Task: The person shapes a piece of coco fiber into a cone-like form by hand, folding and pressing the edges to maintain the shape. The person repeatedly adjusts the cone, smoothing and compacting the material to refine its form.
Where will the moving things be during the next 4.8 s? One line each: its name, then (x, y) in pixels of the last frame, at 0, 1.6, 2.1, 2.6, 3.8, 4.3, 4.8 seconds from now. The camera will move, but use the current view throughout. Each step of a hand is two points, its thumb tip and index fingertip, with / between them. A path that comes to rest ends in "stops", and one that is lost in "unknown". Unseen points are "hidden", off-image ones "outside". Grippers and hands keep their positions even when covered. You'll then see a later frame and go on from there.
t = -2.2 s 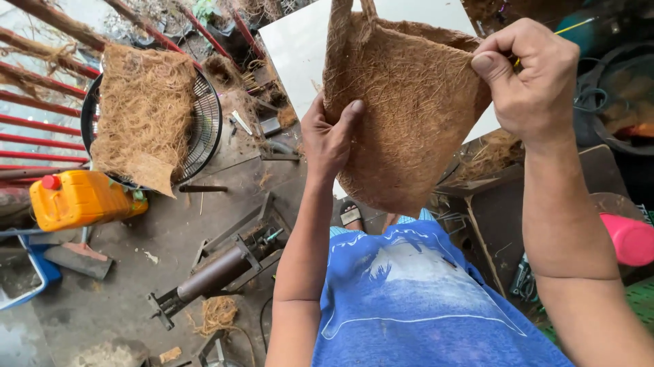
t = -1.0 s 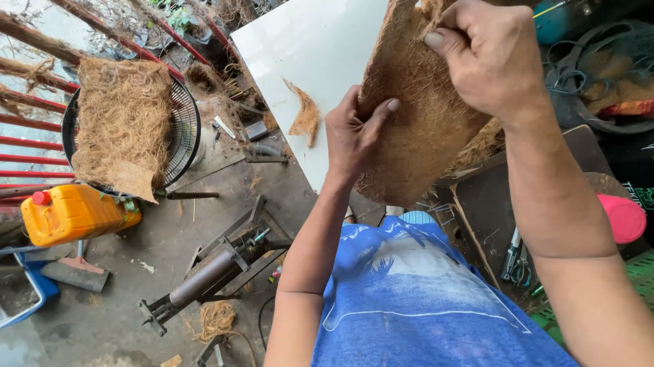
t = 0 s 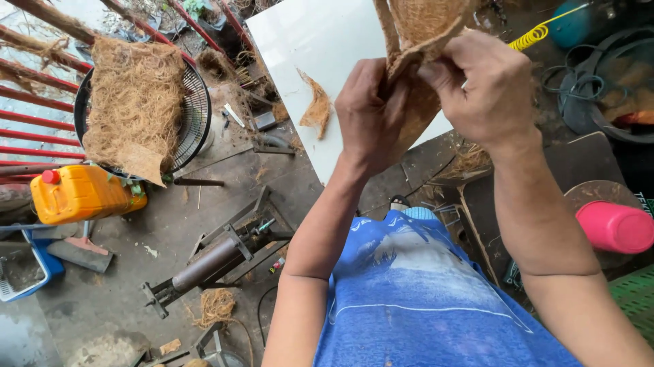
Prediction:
brown coco fiber pouch with flap and strap: (421, 87) (465, 39) (484, 60) (413, 90) (468, 132) (491, 121) (560, 128)
left hand: (402, 74)/(394, 81) (406, 76)/(406, 88) (421, 84)/(412, 80) (385, 68)/(390, 52) (402, 87)/(403, 63) (470, 53)/(462, 52) (524, 168)/(498, 107)
right hand: (425, 59)/(447, 63) (550, 3)/(560, 16) unknown

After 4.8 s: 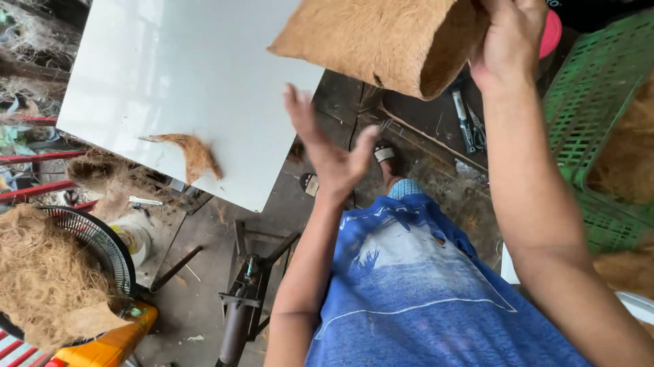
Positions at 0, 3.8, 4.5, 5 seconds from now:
brown coco fiber pouch with flap and strap: (383, 41) (599, 80) (562, 82) (466, 101)
left hand: (370, 121)/(296, 94) (601, 131)/(640, 49) (588, 154)/(541, 70) (433, 155)/(395, 99)
right hand: outside outside (596, 80)/(585, 85) (541, 87)/(540, 87)

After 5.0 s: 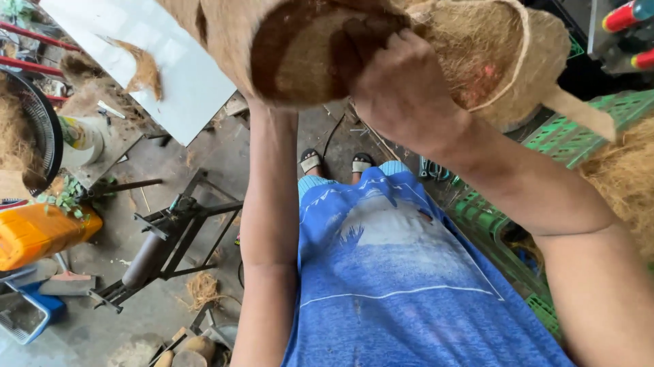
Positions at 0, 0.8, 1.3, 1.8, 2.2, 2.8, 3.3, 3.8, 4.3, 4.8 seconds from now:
brown coco fiber pouch with flap and strap: (276, 46) (288, 43) (355, 32) outside outside outside outside outside (312, 1) (320, 16)
left hand: (222, 81)/(245, 37) (281, 52)/(304, 33) (262, 19)/(288, 2) outside outside outside outside (274, 50)/outside (283, 53)/(247, 23) (282, 66)/(278, 57)
right hand: (343, 55)/(347, 57) (357, 59)/(370, 81) (340, 130)/(342, 93) outside outside outside outside outside outside unknown

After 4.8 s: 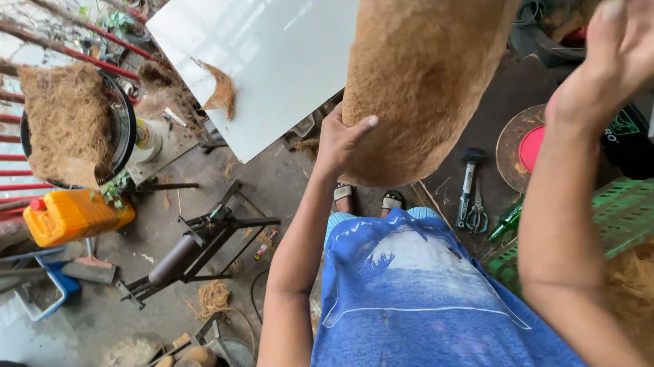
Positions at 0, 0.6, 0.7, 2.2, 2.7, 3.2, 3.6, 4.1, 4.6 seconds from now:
brown coco fiber pouch with flap and strap: (419, 82) (417, 101) (414, 103) (420, 114) (422, 128) (422, 124) (417, 103) (400, 89) (436, 127)
left hand: (378, 118)/(368, 106) (347, 109)/(376, 106) (343, 109)/(376, 101) (365, 115)/(380, 111) (364, 115)/(382, 114) (369, 119)/(383, 118) (374, 142)/(361, 102) (383, 136)/(348, 101) (415, 136)/(402, 105)

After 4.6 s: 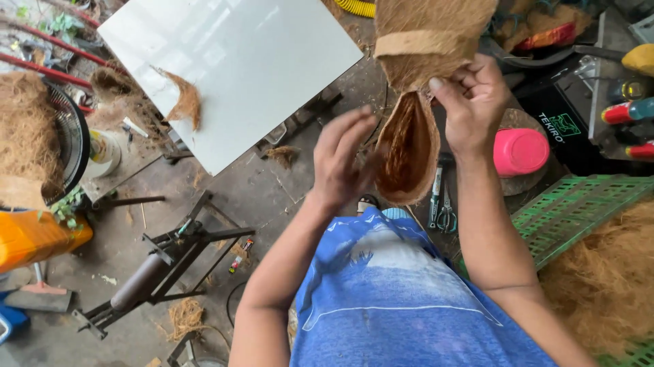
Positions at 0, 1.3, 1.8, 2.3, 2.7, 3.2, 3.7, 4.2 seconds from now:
brown coco fiber pouch with flap and strap: (409, 143) (396, 176) (460, 155) (476, 174) (448, 193) (455, 193) (429, 194) (425, 191)
left hand: (390, 153)/(376, 123) (405, 67)/(394, 57) (383, 74)/(376, 79) (388, 93)/(385, 92) (385, 100)/(389, 103) (410, 108)/(414, 106) (390, 104)/(399, 95) (407, 119)/(405, 121)
right hand: (434, 80)/(453, 67) (399, 119)/(396, 124) (386, 100)/(399, 92) (404, 113)/(415, 116) (407, 133)/(422, 141) (424, 152)/(434, 130) (429, 145)/(429, 144) (425, 149)/(425, 145)

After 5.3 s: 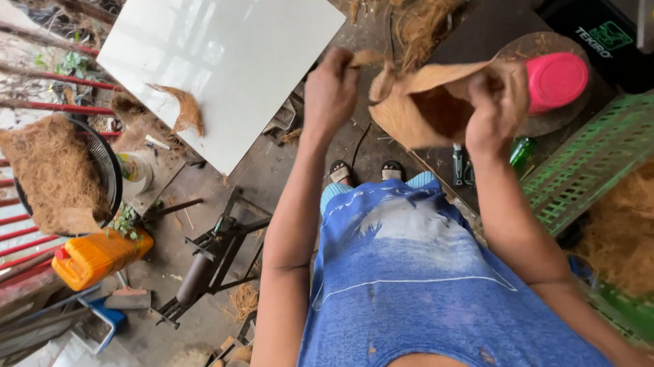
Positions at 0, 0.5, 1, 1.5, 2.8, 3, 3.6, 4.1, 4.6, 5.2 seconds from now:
brown coco fiber pouch with flap and strap: (424, 107) (418, 88) (402, 110) (408, 99) (189, 61) (163, 56) (165, 52) (175, 37) (186, 40) (201, 52)
left hand: (354, 66)/(357, 72) (396, 112)/(368, 40) (369, 98)/(369, 90) (325, 100)/(329, 86) (137, 43)/(134, 46) (130, 62)/(126, 61) (216, 62)/(162, 78) (216, 64)/(162, 53) (224, 51)/(175, 57) (244, 66)/(190, 60)
right hand: (473, 80)/(471, 91) (500, 15)/(506, 10) outside/(534, 32) (469, 81)/(450, 45) (196, 59)/(210, 36) (179, 48)/(196, 36) (193, 56)/(190, 46) (181, 32)/(173, 19) (174, 23)/(182, 16) (190, 45)/(194, 40)

